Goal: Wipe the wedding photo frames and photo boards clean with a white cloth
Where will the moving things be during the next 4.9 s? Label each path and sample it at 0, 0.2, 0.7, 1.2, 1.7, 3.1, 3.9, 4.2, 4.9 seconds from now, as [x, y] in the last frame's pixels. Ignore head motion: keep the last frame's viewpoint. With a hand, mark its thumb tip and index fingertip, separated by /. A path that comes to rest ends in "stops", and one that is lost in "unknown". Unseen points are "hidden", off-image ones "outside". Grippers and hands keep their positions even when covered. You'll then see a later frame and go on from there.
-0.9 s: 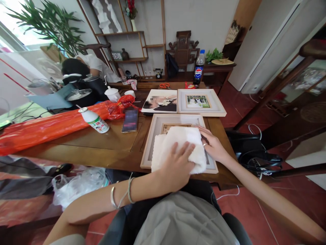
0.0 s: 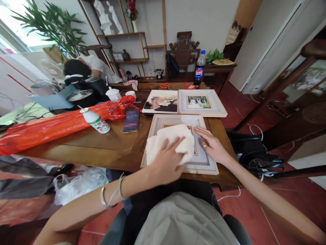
white cloth: [170, 145] [158, 119] [162, 153] [157, 124] [182, 157] [173, 153] [167, 160] [157, 122] [169, 144]
left hand: [181, 163]/[183, 156] [163, 132]/[166, 128] [172, 176]/[178, 174] [170, 135]/[169, 130] [196, 181]/[194, 174] [186, 170]/[187, 167] [177, 177]/[181, 177] [164, 133]/[168, 129] [175, 158]/[180, 157]

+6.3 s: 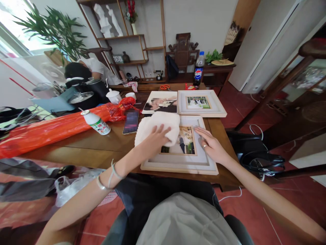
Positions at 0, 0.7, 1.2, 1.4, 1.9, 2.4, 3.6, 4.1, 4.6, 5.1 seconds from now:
white cloth: [158, 131] [158, 118] [175, 167] [167, 140] [184, 125] [167, 137] [181, 156] [156, 122] [178, 147] [162, 121]
left hand: [156, 143]/[168, 143] [165, 129]/[168, 125] [187, 186]/[192, 181] [175, 153]/[180, 148] [194, 133]/[195, 132] [176, 150]/[182, 147] [193, 166]/[196, 164] [164, 135]/[166, 128] [185, 159]/[191, 154] [171, 134]/[172, 124]

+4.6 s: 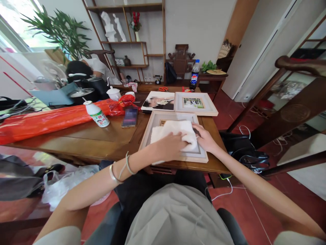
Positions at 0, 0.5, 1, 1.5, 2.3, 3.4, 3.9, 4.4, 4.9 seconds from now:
white cloth: [173, 138] [159, 116] [168, 140] [153, 123] [170, 115] [166, 129] [178, 149] [171, 138] [161, 142]
left hand: [179, 149]/[185, 145] [167, 129]/[169, 120] [171, 154]/[179, 151] [159, 131]/[165, 127] [174, 127]/[179, 123] [178, 141]/[180, 134] [186, 169]/[190, 162] [181, 154]/[185, 148] [168, 157]/[176, 150]

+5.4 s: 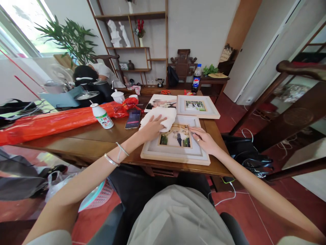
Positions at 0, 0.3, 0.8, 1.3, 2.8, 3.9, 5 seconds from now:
white cloth: [158, 120] [156, 149] [158, 119] [169, 154] [152, 147] [155, 119] [178, 131]
left hand: [157, 130]/[163, 128] [164, 166]/[172, 161] [165, 129]/[168, 124] [175, 174]/[182, 170] [166, 147]/[164, 149] [156, 127]/[161, 128] [189, 145]/[193, 140]
right hand: [193, 134]/[187, 130] [193, 134]/[187, 130] [194, 134]/[187, 130] [194, 134]/[187, 129] [197, 137]/[187, 129] [198, 137]/[187, 129] [198, 136]/[195, 127]

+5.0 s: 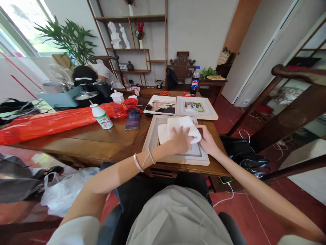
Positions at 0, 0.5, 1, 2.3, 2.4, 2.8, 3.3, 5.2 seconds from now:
white cloth: [178, 131] [155, 123] [151, 123] [148, 132] [148, 132] [149, 133] [149, 133] [151, 130]
white-framed wedding photo: [175, 138] [175, 138] [178, 140] [198, 103] stops
left hand: [188, 146]/[192, 140] [158, 137]/[158, 135] [146, 141]/[150, 140] [150, 147]/[160, 145] [150, 147]/[160, 145] [150, 147]/[161, 144] [150, 147]/[161, 144] [167, 106]/[164, 104]
right hand: [197, 136]/[194, 128] [198, 136]/[203, 126] [203, 153]/[204, 138] [216, 105]/[215, 101] [215, 106]/[214, 102] [214, 106]/[213, 104] [214, 106]/[216, 105] [214, 107]/[216, 106]

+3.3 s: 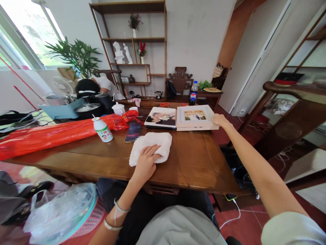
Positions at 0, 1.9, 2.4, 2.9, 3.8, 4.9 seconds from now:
white cloth: [151, 148] [155, 148] [155, 148] [155, 148] [155, 148] [158, 139]
close-up wedding portrait photo board: [161, 116] [162, 116] hidden hidden [168, 124] [203, 163]
left hand: [151, 161]/[161, 158] [167, 118]/[164, 116] unknown
right hand: [212, 118]/[214, 117] [212, 119]/[214, 118] [201, 133]/[201, 123] [195, 142]/[193, 133] [213, 122]/[201, 124] [220, 158]/[220, 154]

